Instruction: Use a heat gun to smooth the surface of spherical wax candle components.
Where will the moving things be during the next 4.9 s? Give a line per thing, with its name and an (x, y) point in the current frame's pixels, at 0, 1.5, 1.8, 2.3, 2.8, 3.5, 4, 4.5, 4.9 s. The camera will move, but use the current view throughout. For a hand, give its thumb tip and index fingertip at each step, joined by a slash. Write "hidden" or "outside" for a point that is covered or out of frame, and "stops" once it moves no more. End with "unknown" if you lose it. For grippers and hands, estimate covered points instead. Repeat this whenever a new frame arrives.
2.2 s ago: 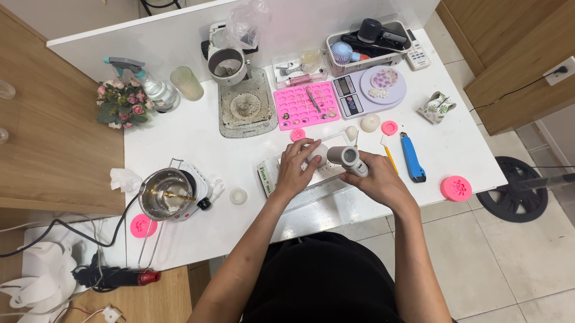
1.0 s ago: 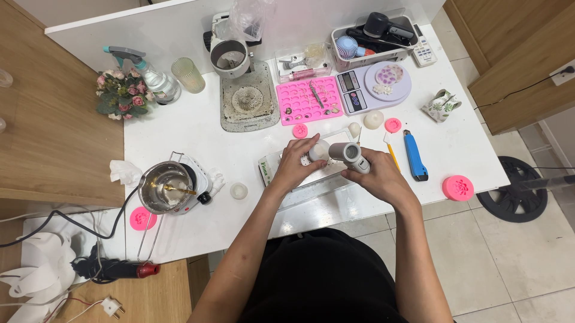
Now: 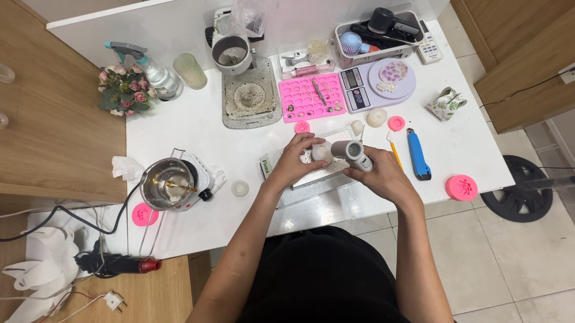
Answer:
left hand: (328, 167)/(324, 143) (330, 167)/(316, 139) (321, 158)/(317, 137) (319, 160)/(321, 141) (319, 160)/(319, 141) (320, 162)/(314, 136) (395, 291)/(407, 283) unknown

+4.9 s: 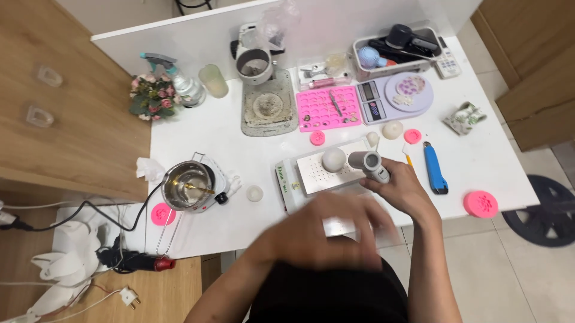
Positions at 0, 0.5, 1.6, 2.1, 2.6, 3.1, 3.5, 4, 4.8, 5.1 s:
grey handheld heat gun: (368, 163) (373, 162) (373, 158) (372, 159) (373, 158) (367, 159) (369, 159) (367, 162) (372, 161) (380, 158)
left hand: (366, 255)/(357, 246) (340, 168)/(351, 142) (353, 172)/(337, 141) (352, 172)/(337, 145) (323, 159)/(316, 140) (277, 162)/(278, 152) (282, 166)/(283, 147) (251, 293)/(246, 290) (274, 313)/(283, 298) (257, 288)/(266, 279)
right hand: (361, 183)/(364, 166) (366, 181)/(373, 169) (365, 178)/(372, 165) (364, 179)/(371, 166) (364, 178)/(370, 166) (360, 179)/(366, 167) (362, 178)/(368, 169) (358, 182)/(365, 172) (365, 180)/(372, 172) (371, 178)/(377, 164)

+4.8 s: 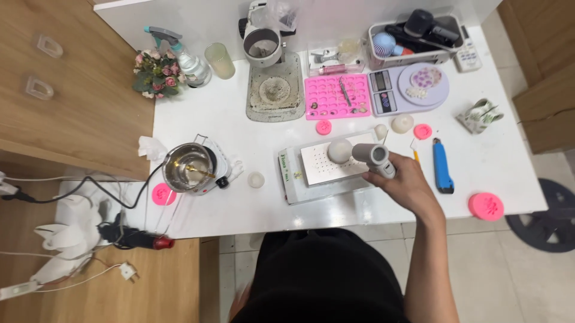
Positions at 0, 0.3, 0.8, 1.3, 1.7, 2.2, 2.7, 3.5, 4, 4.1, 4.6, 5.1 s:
grey handheld heat gun: (375, 156) (383, 153) (377, 151) (379, 151) (370, 149) (362, 148) (377, 154) stops
left hand: (267, 299)/(278, 286) (251, 275)/(261, 266) (267, 216)/(264, 201) (275, 160)/(259, 154) (241, 144)/(232, 132) (171, 166)/(171, 153) (333, 156)/(335, 133) (353, 166)/(342, 131) (352, 164)/(341, 132) (350, 161)/(346, 131) (350, 159)/(350, 141) (352, 166)/(351, 141)
right hand: (366, 175)/(374, 167) (372, 173)/(380, 159) (365, 170)/(373, 163) (367, 170)/(376, 165) (359, 168)/(369, 163) (352, 169)/(361, 162) (367, 173)/(375, 164) stops

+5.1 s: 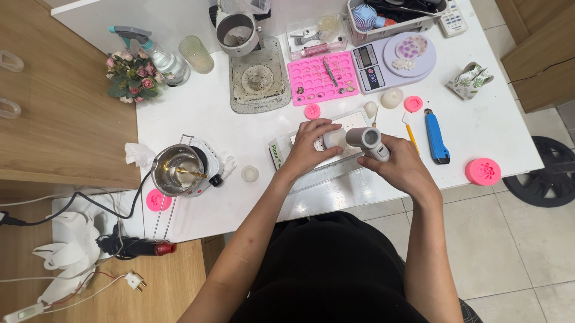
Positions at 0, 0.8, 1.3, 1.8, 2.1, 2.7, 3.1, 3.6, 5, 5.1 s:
grey handheld heat gun: (367, 140) (364, 144) (366, 143) (366, 144) (366, 142) (365, 142) (364, 141) (377, 154) (384, 146) (366, 142)
white wax sphere: (335, 139) (334, 139) (335, 139) (335, 139) (334, 138) (334, 139) (334, 138) (306, 120) (266, 127) (266, 127)
small cream wax sphere: (371, 109) (371, 109) (371, 109) (371, 109) (371, 109) (371, 109) (371, 109) (371, 109) (334, 126) (320, 140)
left hand: (342, 154)/(339, 128) (341, 155)/(338, 129) (342, 155)/(339, 128) (343, 155)/(339, 128) (343, 156)/(339, 128) (343, 156)/(339, 128) (343, 156)/(340, 128) (313, 137)/(302, 108) (350, 136)/(340, 118) (334, 149)/(326, 127)
right hand: (358, 161)/(366, 151) (359, 166)/(365, 149) (358, 163)/(366, 148) (359, 165)/(366, 149) (359, 164)/(366, 149) (358, 165)/(365, 150) (357, 165)/(362, 147) (368, 173)/(375, 162) (374, 165)/(380, 151) (359, 162)/(362, 144)

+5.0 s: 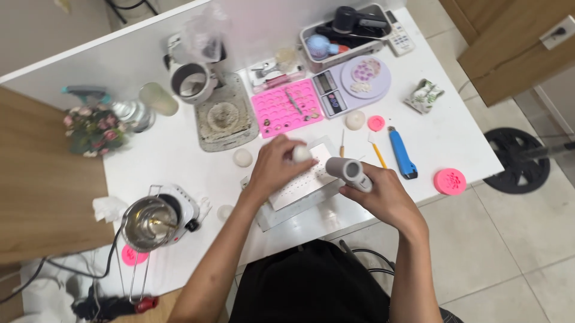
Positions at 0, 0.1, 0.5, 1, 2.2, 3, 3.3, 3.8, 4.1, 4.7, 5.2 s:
grey handheld heat gun: (349, 171) (330, 171) (308, 173) (307, 165) (307, 169) (317, 192) (323, 192) (307, 179) (307, 173) (303, 178) (313, 178)
small cream wax sphere: (301, 153) (288, 170) (282, 172) (284, 171) (285, 171) (285, 171) (285, 171) (285, 171) (285, 171) (285, 171) (292, 164)
white wax sphere: (355, 119) (355, 119) (355, 119) (355, 119) (355, 119) (363, 121) (349, 117) (255, 151) (260, 187) stops
left hand: (316, 164)/(304, 146) (303, 178)/(292, 157) (296, 179)/(281, 155) (296, 179)/(285, 159) (220, 219)/(219, 223) (352, 133)/(367, 112) (342, 127)/(352, 106) (262, 164)/(256, 134) (267, 199)/(255, 173) (280, 196)/(257, 167) (293, 179)/(283, 154)
right hand: (341, 192)/(346, 177) (326, 193)/(327, 173) (306, 196)/(310, 175) (306, 189)/(312, 173) (305, 191)/(309, 173) (313, 207)/(316, 191) (318, 204)/(321, 189) (300, 199)/(304, 179) (300, 196)/(307, 185) (297, 201)/(306, 191) (306, 201)/(314, 187)

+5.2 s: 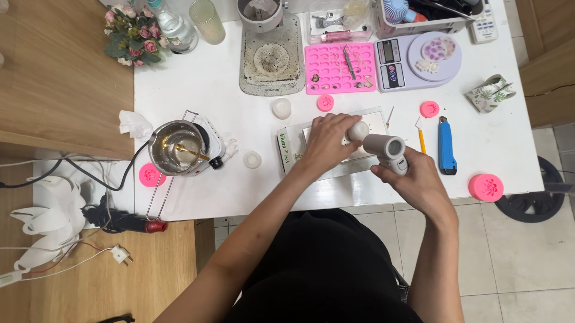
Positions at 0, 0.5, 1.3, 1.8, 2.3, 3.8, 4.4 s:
grey handheld heat gun: (387, 149) (361, 148) (363, 147) (364, 148) (356, 151) (318, 172) (340, 156)
left hand: (359, 145)/(357, 117) (326, 159)/(325, 127) (326, 163)/(321, 131) (323, 171)/(314, 149) (300, 177)/(301, 159) (304, 208)/(304, 199) (297, 206)/(300, 198)
right hand: (374, 169)/(382, 159) (350, 170)/(356, 152) (352, 168)/(361, 158) (353, 170)/(362, 156) (347, 170)/(353, 159) (306, 197)/(311, 181) (316, 176)/(326, 166)

